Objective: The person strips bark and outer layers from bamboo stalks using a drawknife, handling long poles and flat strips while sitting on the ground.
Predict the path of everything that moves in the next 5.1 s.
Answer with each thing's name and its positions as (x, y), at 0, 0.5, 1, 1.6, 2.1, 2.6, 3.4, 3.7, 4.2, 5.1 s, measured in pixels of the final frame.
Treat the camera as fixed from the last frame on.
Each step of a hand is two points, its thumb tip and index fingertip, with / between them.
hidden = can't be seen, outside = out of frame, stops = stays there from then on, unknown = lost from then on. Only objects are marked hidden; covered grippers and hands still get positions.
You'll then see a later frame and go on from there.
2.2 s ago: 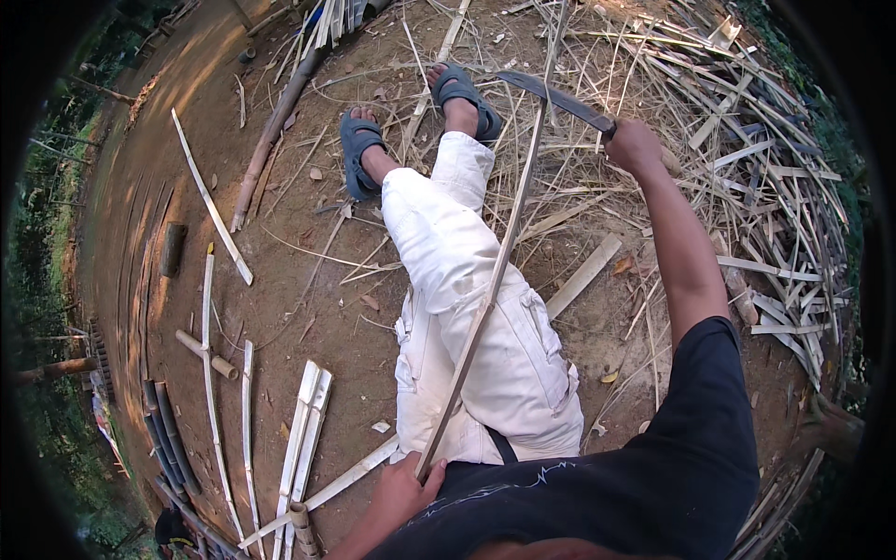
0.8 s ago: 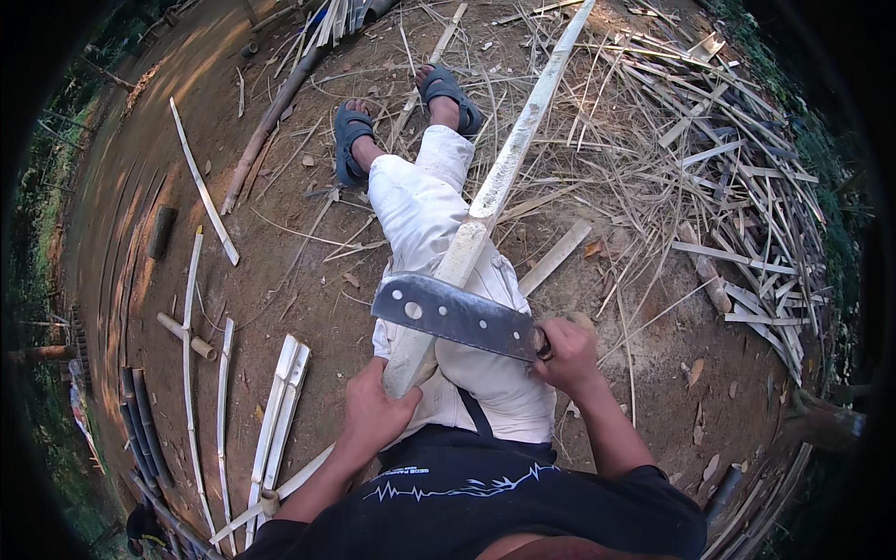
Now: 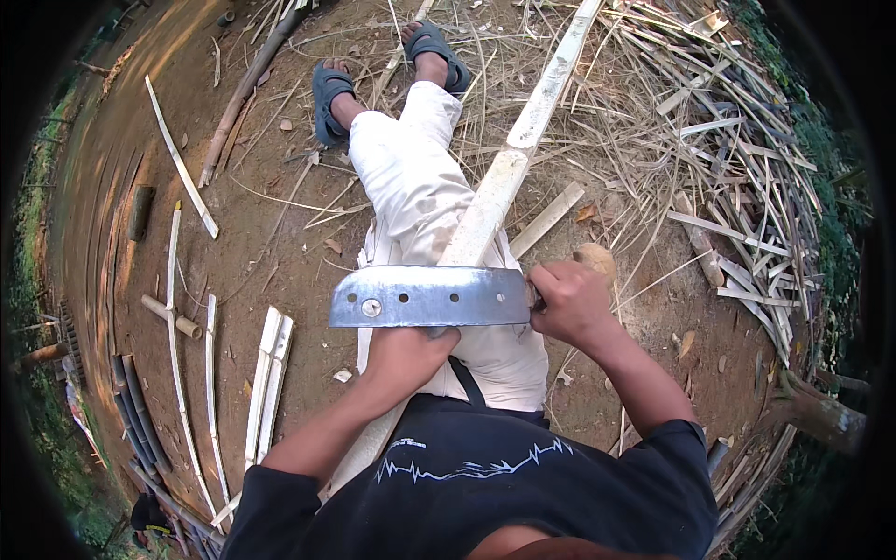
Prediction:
cleaver knife with holes in the blade and wooden handle: (455, 297) (536, 181) (490, 265) (579, 107) (606, 122) (547, 147) (598, 266) (614, 274) stops
long wide split bamboo strip: (476, 231) (475, 253) (479, 225) (474, 249) (476, 253) (442, 258) (446, 224) (470, 176) (430, 166) (475, 211)
left hand: (454, 330)/(431, 289) (449, 344)/(423, 316) (442, 351)/(417, 326) (429, 387)/(407, 356) (431, 376)/(405, 345) (386, 415)/(365, 382) (404, 334)/(387, 308) (453, 238)/(429, 216) (431, 206)/(406, 190) (371, 235)/(401, 252)
right hand: (538, 292)/(542, 287) (584, 226)/(595, 224) (564, 264)/(566, 256) (601, 168)/(608, 162) (610, 168)/(620, 172) (583, 175)/(593, 172) (573, 293)/(582, 293) (533, 232)/(515, 233) (486, 188)/(491, 162) (496, 171)/(470, 178)

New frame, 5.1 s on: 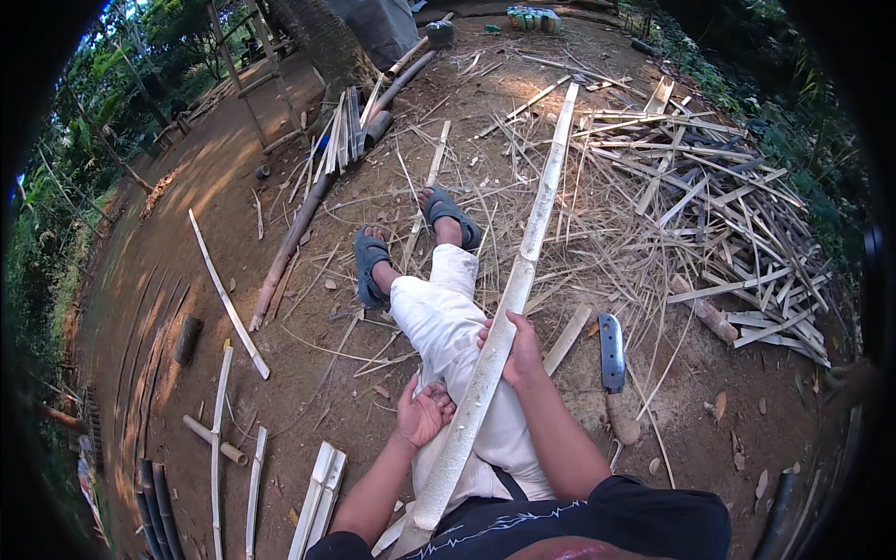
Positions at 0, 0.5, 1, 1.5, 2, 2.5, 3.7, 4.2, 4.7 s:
cleaver knife with holes in the blade and wooden handle: (613, 372) (613, 372) (613, 372) (608, 370) (604, 376) (543, 340) (514, 335) (516, 305) (518, 333)
long wide split bamboo strip: (496, 347) (495, 352) (462, 368) (478, 343) (487, 334) (477, 364) (487, 384) (478, 371) (474, 390)
left hand: (412, 379)/(440, 390) (424, 384)/(425, 393) (446, 462)/(441, 462) (482, 412)/(465, 395) (496, 370)/(459, 340) (473, 458)/(443, 451) (469, 488)/(464, 477) (449, 511)/(446, 501) (429, 541)/(426, 528)
right hand: (507, 311)/(488, 321) (504, 311)/(496, 319) (572, 313)/(559, 321) (601, 406)/(621, 395) (595, 389)/(603, 391) (569, 389)/(578, 375) (575, 344)/(582, 338) (570, 332)/(579, 323) (572, 309)/(574, 300)

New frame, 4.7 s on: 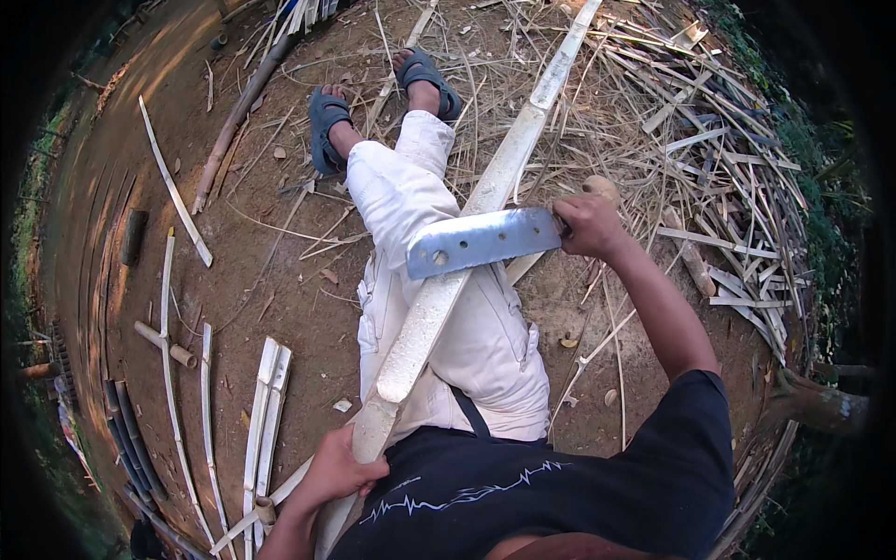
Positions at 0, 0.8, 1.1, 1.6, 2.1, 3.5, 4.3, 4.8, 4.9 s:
cleaver knife with holes in the blade and wooden handle: (507, 235) (602, 122) (495, 216) (475, 273) (523, 198) (490, 222) (553, 111) (484, 184) (490, 179)
long wide split bamboo strip: (441, 291) (439, 270) (430, 283) (466, 262) (465, 275) (456, 285) (460, 237) (437, 259) (438, 260)
left hand: (383, 472)/(379, 455) (356, 484)/(354, 463) (360, 471)/(351, 446) (418, 429)/(399, 404) (406, 442)/(388, 418) (391, 468)/(373, 441) (357, 499)/(335, 472) (329, 540)/(301, 497) (318, 507)/(299, 442)
right hand: (565, 214)/(569, 204) (605, 159)/(614, 163) (552, 247)/(557, 226) (536, 284)/(545, 277) (554, 242)/(566, 239) (555, 190)/(556, 181) (585, 141)/(588, 136) (525, 198)/(526, 186) (530, 198)/(531, 188)

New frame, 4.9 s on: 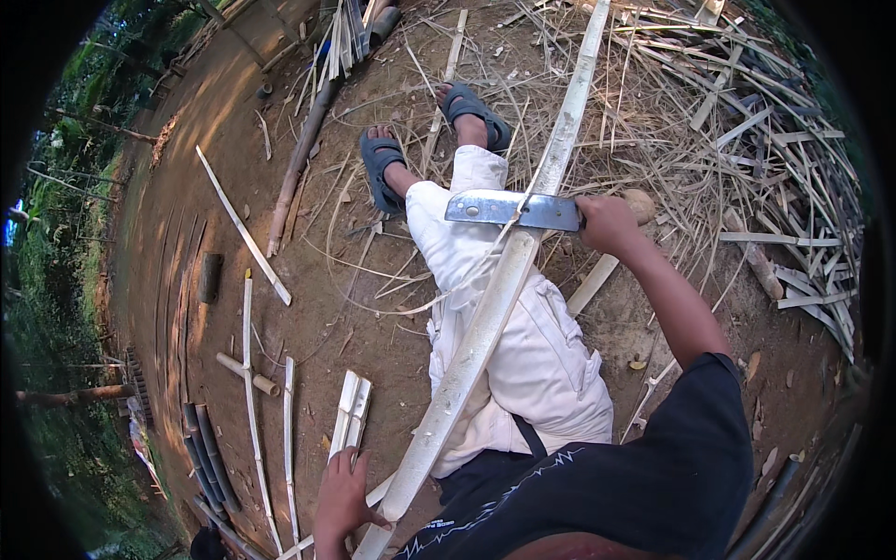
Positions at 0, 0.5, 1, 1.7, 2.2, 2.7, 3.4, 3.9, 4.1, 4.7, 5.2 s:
cleaver knife with holes in the blade and wooden handle: (539, 211) (537, 203) (604, 146) (600, 147) (574, 240) (717, 248) (687, 274) (574, 269) (572, 262) (563, 251) (562, 247)
long wide split bamboo strip: (501, 294) (502, 289) (503, 308) (506, 279) (501, 301) (495, 317) (509, 340) (517, 340) (519, 344) (522, 335) (514, 334)
left hand: (387, 526)/(373, 468) (486, 356)/(483, 371) (430, 427)/(455, 463) (405, 453)/(427, 485) (448, 365)/(474, 407) (460, 345)/(485, 389) (484, 349)/(508, 386) (508, 376)/(513, 398) (508, 381)/(512, 401) (507, 381)/(509, 402) (502, 381)/(505, 399)
right hand: (583, 223)/(582, 213) (580, 219)/(580, 211) (629, 176)/(631, 173) (624, 180)/(629, 177) (575, 295)/(592, 293) (695, 297)/(699, 298) (671, 313)/(679, 326) (613, 308)/(622, 302) (611, 294)/(620, 288) (602, 296)/(609, 281) (606, 277)/(616, 270)

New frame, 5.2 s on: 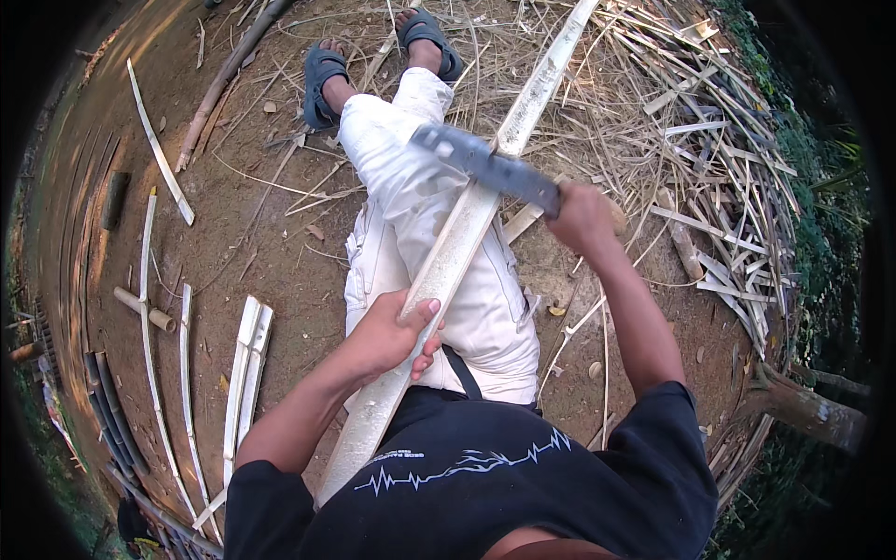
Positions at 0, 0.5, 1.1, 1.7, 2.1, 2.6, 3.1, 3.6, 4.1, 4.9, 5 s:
cleaver knife with holes in the blade and wooden handle: (507, 175) (481, 195) (516, 120) (530, 109) (549, 91) (533, 81) (542, 68) (577, 224) (582, 285) stops
long wide split bamboo strip: (456, 246) (443, 242) (445, 237) (441, 254) (444, 250) (437, 227) (434, 219) (439, 226) (452, 216) (440, 191) (436, 192)
left hand: (440, 297)/(439, 319) (428, 307)/(428, 330) (406, 341)/(407, 363) (385, 388)/(390, 412) (372, 413)/(376, 433) (318, 444)/(330, 471) (300, 458)/(305, 491) (344, 384)/(350, 425) (406, 310)/(407, 344) (323, 287)/(320, 279) (326, 316)/(318, 306)
right hand: (548, 211)/(559, 208) (535, 220)/(546, 211) (547, 162)/(559, 159) (555, 148)/(564, 142) (565, 131)/(572, 128) (549, 126)/(557, 122) (561, 110)/(568, 112) (560, 255)/(565, 266) (528, 223)/(522, 228) (506, 65)/(498, 62) (504, 68)/(496, 65)

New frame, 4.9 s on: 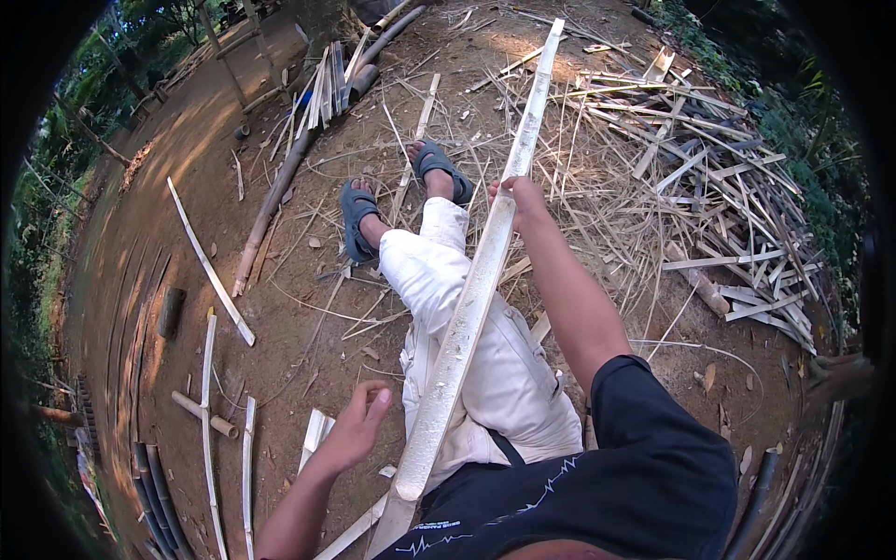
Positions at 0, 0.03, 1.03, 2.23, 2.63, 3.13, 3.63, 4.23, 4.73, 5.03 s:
cleaver knife with holes in the blade and wooden handle: (603, 357) (603, 357) (603, 357) (603, 357) (603, 357) (598, 378) (597, 385) (469, 377) (454, 339) (456, 346)
long wide split bamboo strip: (473, 305) (470, 306) (462, 343) (453, 336) (474, 278) (486, 303) (482, 307) (481, 303) (471, 290) (467, 295)
left hand: (385, 391)/(381, 388) (388, 413)/(381, 410) (449, 375)/(453, 413) (437, 487)/(408, 470) (478, 393)/(448, 387) (458, 411)/(459, 416) (464, 401)/(481, 414) (463, 402)/(472, 415) (448, 430)/(455, 438) (447, 427)/(453, 429)
right hand: (503, 183)/(496, 182) (502, 185)/(496, 184) (502, 251)/(480, 261) (470, 203)/(458, 216) (584, 306)/(588, 309) (588, 402)/(613, 393) (589, 418)/(610, 412) (548, 371)/(555, 359) (523, 309)/(534, 300) (530, 296)/(539, 286)

